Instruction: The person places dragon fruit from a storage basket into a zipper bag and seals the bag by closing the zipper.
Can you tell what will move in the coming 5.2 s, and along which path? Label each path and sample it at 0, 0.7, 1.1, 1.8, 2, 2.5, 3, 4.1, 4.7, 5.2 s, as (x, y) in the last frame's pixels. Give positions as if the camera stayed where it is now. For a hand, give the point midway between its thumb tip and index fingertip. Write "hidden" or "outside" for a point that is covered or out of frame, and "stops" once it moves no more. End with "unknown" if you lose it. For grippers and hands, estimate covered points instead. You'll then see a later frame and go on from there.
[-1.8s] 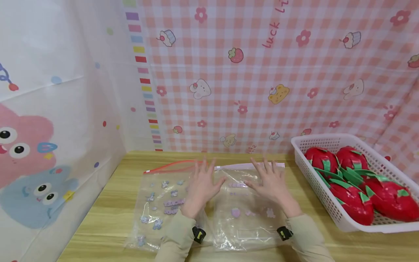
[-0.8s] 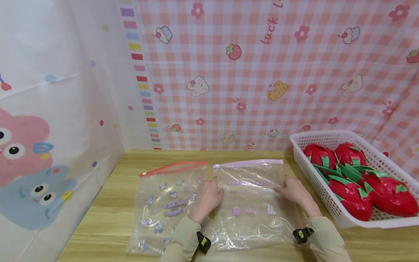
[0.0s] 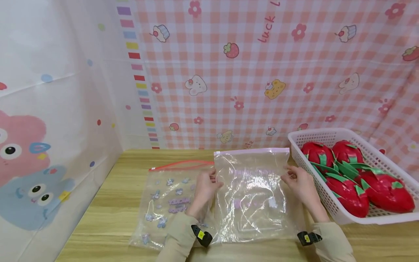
clear zipper bag with pink seal: (253, 195) (256, 172) (258, 164) (253, 165) (249, 165) (245, 168) (244, 170) (245, 176) (244, 181) (243, 182)
left hand: (218, 175) (216, 154) (217, 144) (224, 127) (226, 130) (226, 130) (226, 133) (237, 143) (237, 151) (235, 151)
right hand: (279, 170) (287, 154) (290, 153) (275, 164) (272, 168) (268, 171) (270, 167) (270, 152) (271, 158) (275, 164)

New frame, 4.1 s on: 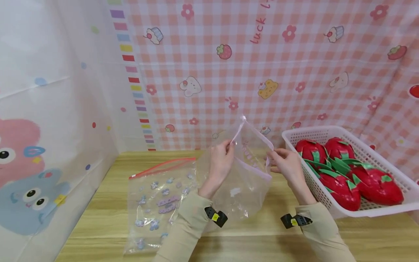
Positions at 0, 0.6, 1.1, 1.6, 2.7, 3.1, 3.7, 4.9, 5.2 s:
red toy dragon fruit: (377, 186) (377, 186) (377, 186) (377, 186) hidden hidden (381, 182) (310, 164) (290, 171)
right hand: (265, 150) (266, 157) (270, 162) (275, 157) unknown

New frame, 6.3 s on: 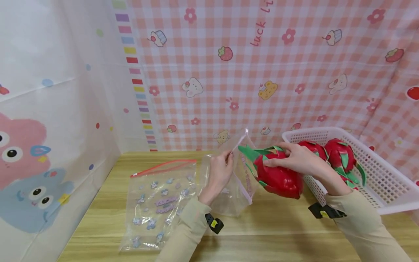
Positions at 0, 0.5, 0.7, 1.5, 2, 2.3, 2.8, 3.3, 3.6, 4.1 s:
clear zipper bag with pink seal: (235, 180) (235, 182) (235, 182) (236, 190) (237, 191) (236, 189) (234, 188) (234, 192) (229, 186) (226, 186)
red toy dragon fruit: (278, 173) (266, 167) (263, 167) (259, 168) (255, 164) (253, 166) (254, 168) (254, 173) (249, 176) (247, 177)
left hand: (231, 151) (234, 153) (233, 153) (235, 156) (233, 156) (231, 156) (231, 155) (233, 158) stops
right hand: (265, 152) (258, 146) (256, 145) (253, 147) (253, 147) (254, 146) (252, 147) (249, 153) (245, 159) (242, 171)

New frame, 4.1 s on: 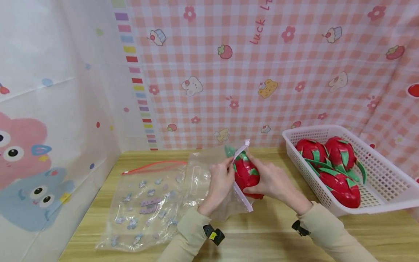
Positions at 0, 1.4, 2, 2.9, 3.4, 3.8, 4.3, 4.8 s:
clear zipper bag with pink seal: (226, 184) (229, 188) (231, 188) (240, 178) (250, 170) (246, 173) (244, 169) (245, 168)
red toy dragon fruit: (247, 175) (245, 181) (250, 185) (243, 181) (246, 185) (245, 191) (243, 187) (241, 185)
left hand: (231, 159) (231, 158) (233, 162) (225, 154) (220, 142) (220, 147) (218, 139) (222, 139)
right hand: (242, 169) (237, 185) (266, 181) (268, 162) (278, 139) (266, 145) (263, 135) (264, 136)

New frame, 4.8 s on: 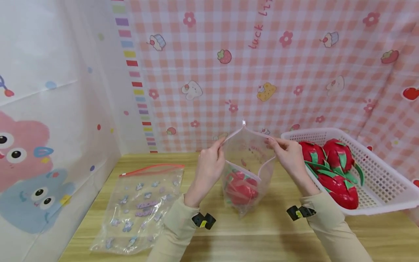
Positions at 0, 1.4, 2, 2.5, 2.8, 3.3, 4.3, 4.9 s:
red toy dragon fruit: (338, 190) (338, 190) (339, 189) (342, 182) (342, 174) (334, 162) (298, 160) (285, 160)
left hand: (221, 142) (228, 142) stops
right hand: (263, 138) (316, 163) (320, 177) (325, 166) (327, 158) (321, 143) (282, 134) (268, 140)

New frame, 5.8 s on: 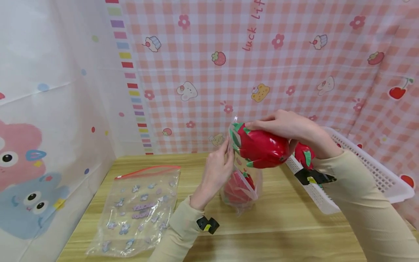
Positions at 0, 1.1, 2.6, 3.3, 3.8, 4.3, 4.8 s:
red toy dragon fruit: (262, 146) (253, 146) (247, 153) (240, 163) (232, 171) (228, 165) (226, 168)
left hand: (229, 141) (225, 139) (223, 147) (220, 148) (216, 148) (215, 138) (213, 140)
right hand: (249, 127) (239, 128) (232, 141) (228, 143) (250, 144) (258, 147) (260, 152)

